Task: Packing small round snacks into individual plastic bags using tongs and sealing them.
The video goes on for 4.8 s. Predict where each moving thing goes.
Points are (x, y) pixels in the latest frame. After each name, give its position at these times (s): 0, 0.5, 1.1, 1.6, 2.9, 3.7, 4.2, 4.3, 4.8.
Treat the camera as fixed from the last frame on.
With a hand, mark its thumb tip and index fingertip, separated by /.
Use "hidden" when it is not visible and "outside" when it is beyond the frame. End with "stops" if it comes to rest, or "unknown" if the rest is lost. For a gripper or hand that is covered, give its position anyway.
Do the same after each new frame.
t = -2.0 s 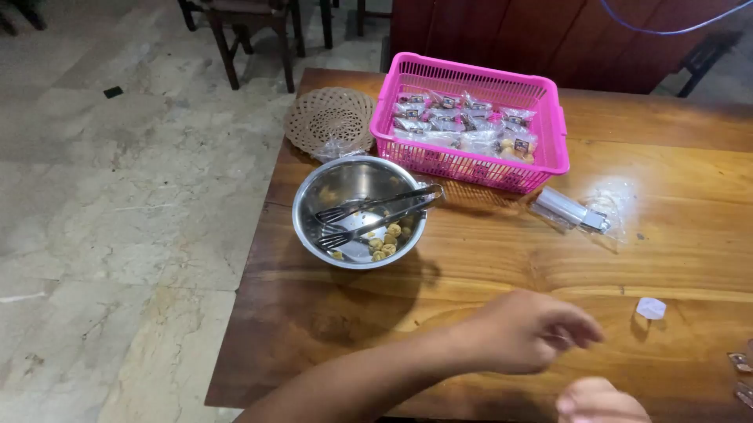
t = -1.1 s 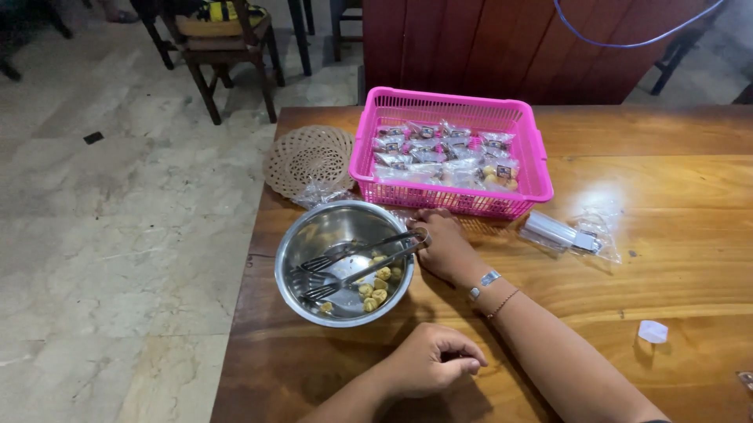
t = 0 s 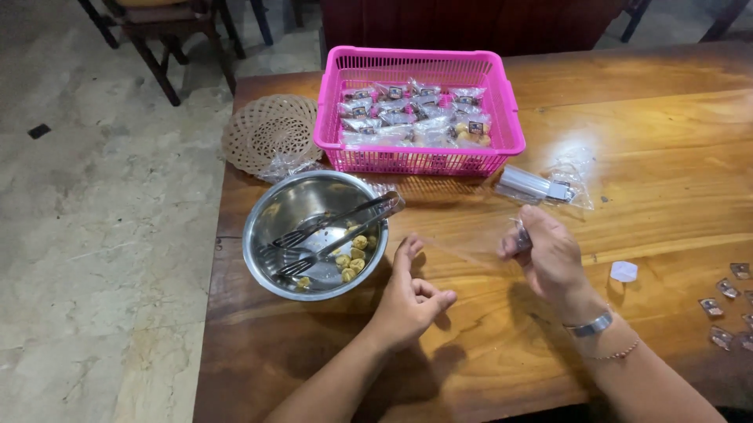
small clear plastic bag: (473, 244) (484, 253) (454, 257) (463, 254) (454, 277) (446, 265) (455, 258) stops
left hand: (453, 293)/(414, 235) (454, 272)/(458, 266) (459, 274)/(445, 281) (457, 278)/(447, 276) (455, 299)/(440, 280) (442, 280)/(435, 267) (439, 279)/(440, 272) (441, 284)/(439, 282) (431, 277)/(433, 273)
right hand: (524, 209)/(520, 230) (527, 204)/(520, 220) (439, 293)/(452, 283) (467, 269)/(467, 275) (474, 294)/(471, 288) (456, 291)/(463, 288) (453, 276)/(468, 284) (457, 278)/(469, 283) (469, 277)/(472, 285)

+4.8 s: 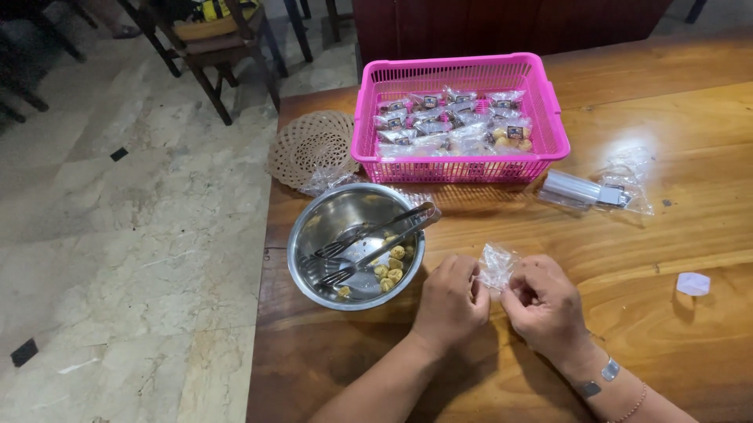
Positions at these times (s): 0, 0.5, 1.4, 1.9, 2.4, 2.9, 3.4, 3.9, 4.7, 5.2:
black metal tongs: (374, 241) (374, 241) (374, 241) (374, 241) (374, 241) (366, 244) (415, 229) (426, 224) (563, 237) (425, 212)
small clear plastic bag: (497, 269) (502, 288) (502, 385) (491, 391) (484, 320) (481, 301) (471, 289) stops
round yellow snack: hidden hidden hidden hidden hidden hidden (374, 241) (373, 236) (472, 289) (474, 288)
left hand: (472, 286)/(474, 282) (468, 291)/(470, 302) (479, 367)/(478, 354) (477, 382)/(475, 367) (503, 349)/(516, 302) (505, 319)/(502, 303) (487, 301)/(477, 264) (488, 303)/(470, 265) (492, 304)/(476, 265) (494, 301)/(478, 265)
right hand: (512, 287)/(516, 296) (494, 333)/(480, 323) (528, 390)/(513, 367) (520, 403)/(517, 403) (498, 345)/(506, 348) (385, 257)/(361, 224) (425, 232)/(398, 216) (434, 221)/(421, 205) (567, 247)/(551, 215) (441, 214)/(434, 213)

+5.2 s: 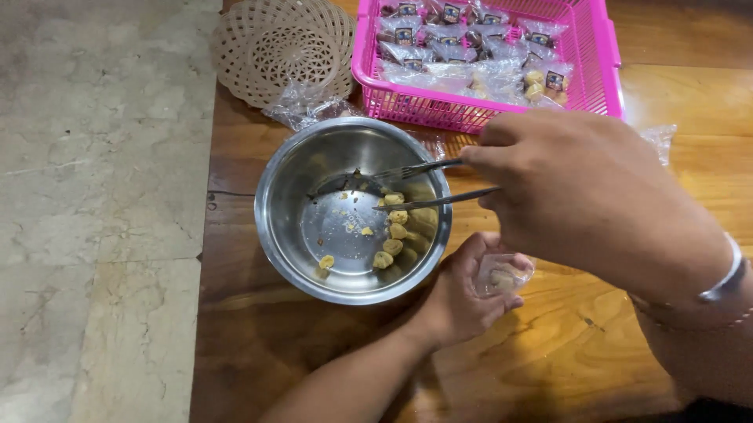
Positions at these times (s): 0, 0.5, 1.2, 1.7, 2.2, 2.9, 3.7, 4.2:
black metal tongs: (465, 180) (473, 178) (643, 258) (501, 196) (444, 199) (643, 250) (437, 209) (440, 195)
round yellow snack: (394, 200) (395, 189) (492, 268) hidden hidden hidden hidden hidden
round yellow snack: (398, 216) (398, 216) (398, 216) (398, 216) (393, 212) (507, 268) hidden hidden
left hand: (525, 298)/(509, 252) (523, 297)/(512, 255) (521, 298)/(507, 255) (524, 296)/(511, 256) (519, 294)/(503, 242) (515, 296)/(509, 254) (519, 292)/(502, 266) (517, 294)/(511, 259)
right hand: (502, 193)/(490, 188) (508, 182)/(505, 187) (670, 282)/(643, 230) (540, 210)/(494, 179) (499, 211)/(488, 210) (675, 274)/(647, 224) (503, 234)/(495, 223) (505, 220)/(488, 208)

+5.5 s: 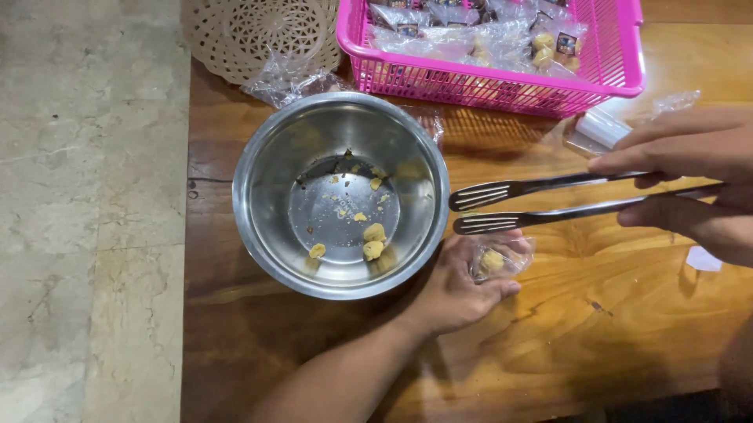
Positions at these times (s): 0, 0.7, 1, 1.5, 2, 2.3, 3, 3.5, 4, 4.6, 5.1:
black metal tongs: (582, 195) (611, 232) (612, 234) (610, 238) (605, 231) (575, 222) (504, 165) (429, 196) (552, 173) (626, 223) (481, 196)
round yellow snack: (374, 233) (374, 233) (374, 233) (374, 233) (374, 233) (374, 233) (374, 233) (374, 233) (441, 214) (505, 265) hidden
left hand: (519, 283)/(522, 250) (522, 281)/(516, 236) (517, 278)/(516, 234) (524, 284)/(516, 234) (521, 283)/(518, 232) (519, 284)/(522, 243) (523, 282)/(519, 244) (518, 283)/(521, 253) (519, 289)/(522, 242) (523, 293)/(523, 239) (522, 285)/(522, 247)
right hand: (617, 212)/(592, 166) (641, 249)/(619, 206) (644, 251)/(621, 206) (640, 254)/(618, 211) (647, 252)/(619, 198) (599, 242)/(575, 190) (529, 175)/(510, 139) (483, 204)/(468, 201) (581, 177)/(558, 143) (662, 240)/(634, 192) (508, 199)/(479, 173)

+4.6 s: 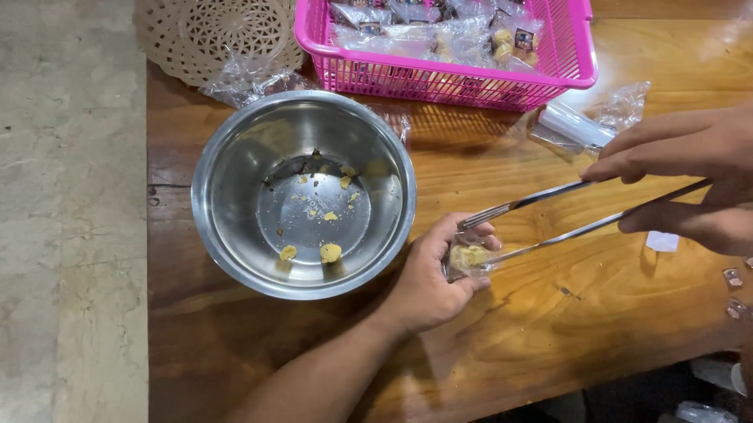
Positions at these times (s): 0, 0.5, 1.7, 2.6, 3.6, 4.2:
black metal tongs: (582, 207) (449, 188) (428, 179) (567, 216) (557, 220) (545, 222)
small clear plastic bag: (471, 257) (474, 256) (471, 251) (471, 255) (468, 255) (456, 248)
round yellow snack: (331, 253) (331, 253) (347, 219) (463, 240) (461, 246) (454, 243)
left hand: (491, 282)/(489, 229) (490, 274)/(488, 237) (485, 267)/(485, 232) (495, 280)/(489, 229) (487, 275)/(487, 231) (479, 267)/(476, 210)
right hand: (615, 222)/(588, 177) (468, 189)/(438, 165) (447, 166)/(428, 148) (597, 228)/(575, 190) (584, 230)/(560, 191) (572, 236)/(548, 196)

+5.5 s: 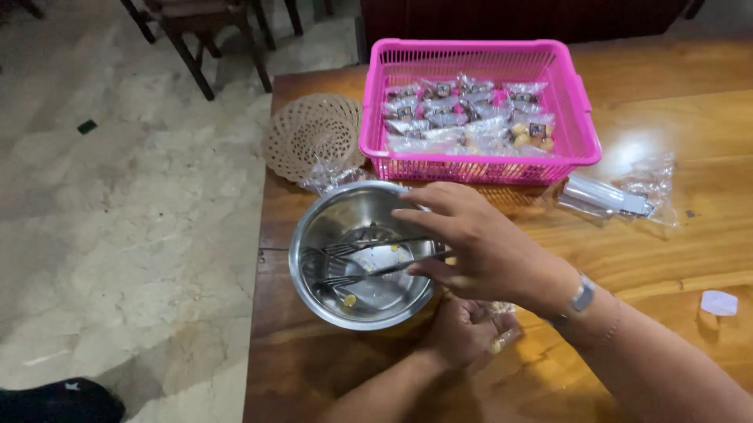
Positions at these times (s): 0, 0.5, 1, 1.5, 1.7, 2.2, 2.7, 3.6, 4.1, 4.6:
small clear plastic bag: (500, 325) (503, 332) (520, 319) (531, 336) (517, 345) (532, 349) (522, 353) (522, 325) (521, 338) (532, 369)
left hand: (516, 318)/(495, 324) (507, 311)/(494, 264) (503, 302)/(491, 307) (507, 307)/(496, 312) (504, 308)/(496, 312) (522, 335)/(514, 335) (522, 339)/(505, 329) (532, 321)/(534, 316) (522, 316)/(532, 314) (511, 310)/(513, 319)
right hand: (409, 271)/(395, 216) (514, 312)/(499, 295) (534, 304)/(529, 306) (556, 315)/(541, 331) (534, 330)/(530, 330) (547, 322)/(554, 346) (538, 335)/(537, 335) (508, 317)/(501, 300) (510, 335)/(537, 335) (523, 355)/(517, 355)

